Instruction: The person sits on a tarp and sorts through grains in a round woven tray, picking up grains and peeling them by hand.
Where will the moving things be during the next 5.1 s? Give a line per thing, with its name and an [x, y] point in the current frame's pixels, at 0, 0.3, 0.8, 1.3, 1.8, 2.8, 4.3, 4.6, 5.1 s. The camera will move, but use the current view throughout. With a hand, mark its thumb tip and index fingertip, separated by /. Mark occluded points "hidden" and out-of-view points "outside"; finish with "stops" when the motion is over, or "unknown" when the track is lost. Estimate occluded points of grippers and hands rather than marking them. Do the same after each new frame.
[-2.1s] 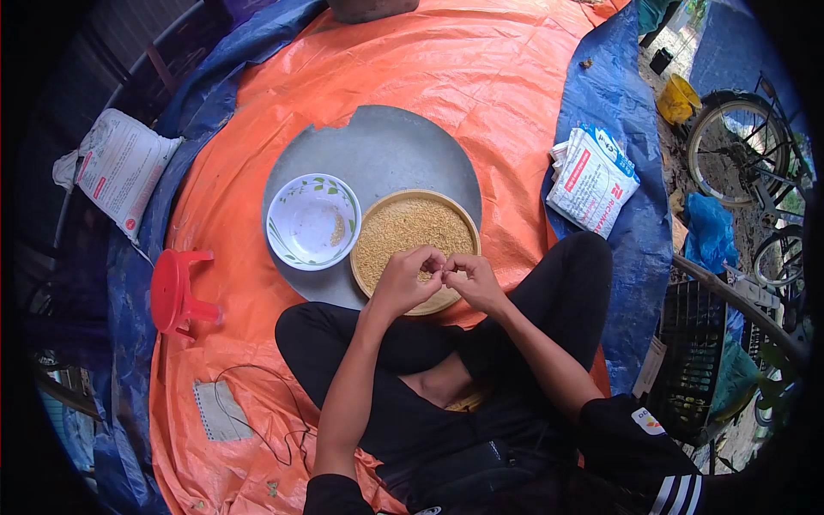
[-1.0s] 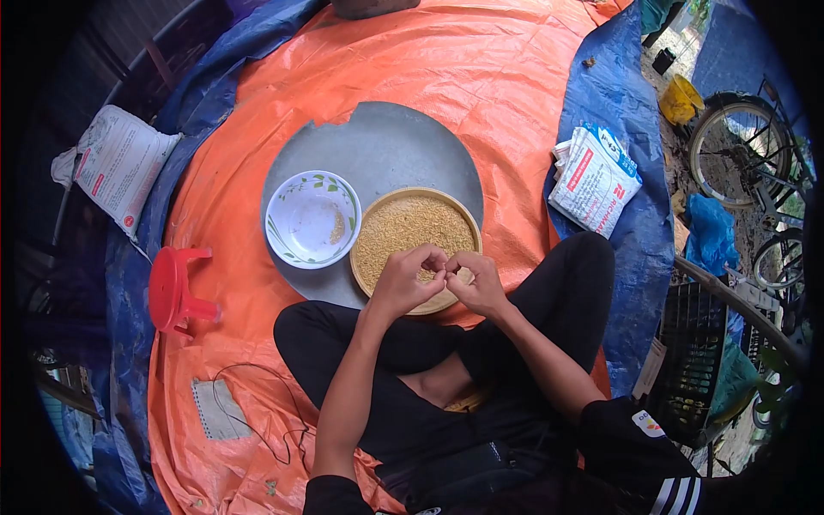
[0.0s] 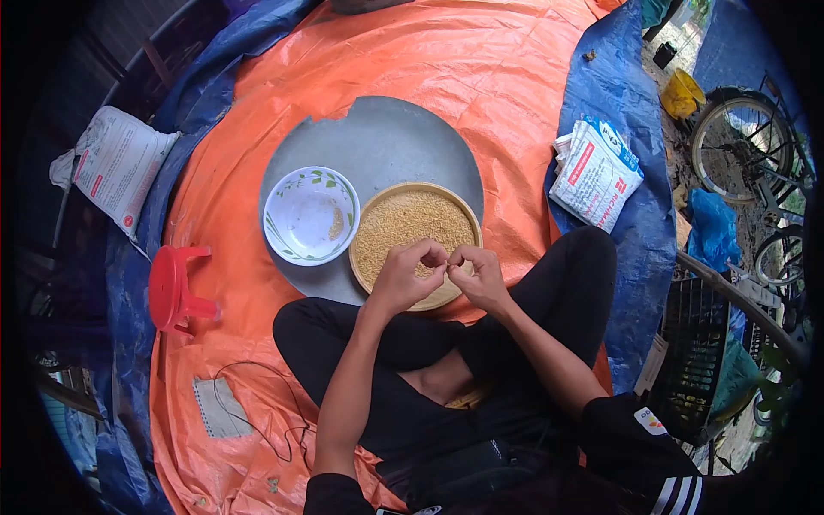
left hand: [444, 268]/[443, 259] [446, 269]/[445, 260] [446, 268]/[444, 258] [447, 268]/[448, 259] [443, 261]/[440, 250] [441, 258]/[436, 242] [438, 263]/[431, 248] [443, 266]/[435, 251] [441, 268]/[439, 251]

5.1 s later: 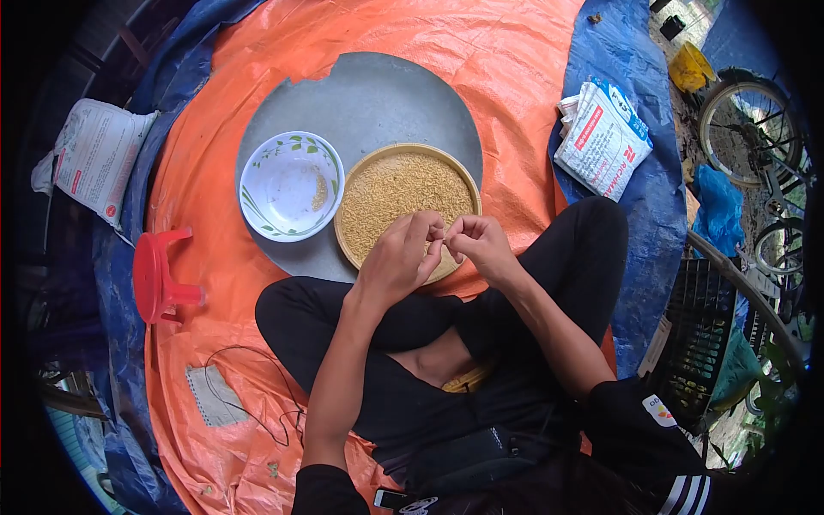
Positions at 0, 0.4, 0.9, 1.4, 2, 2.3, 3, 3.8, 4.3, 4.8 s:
small yellow rice grain: [444, 239] [444, 241] [444, 244] [442, 239] [443, 240] [446, 242] [445, 240] [443, 237] [430, 220] hidden
left hand: [436, 242]/[434, 224] [438, 243]/[434, 224] [440, 246]/[428, 225] [438, 242]/[423, 219] [440, 242]/[423, 220] [443, 245]/[424, 225] [445, 243]/[425, 226] [442, 240]/[423, 223] [426, 221]/[400, 204] [390, 218]/[377, 209]

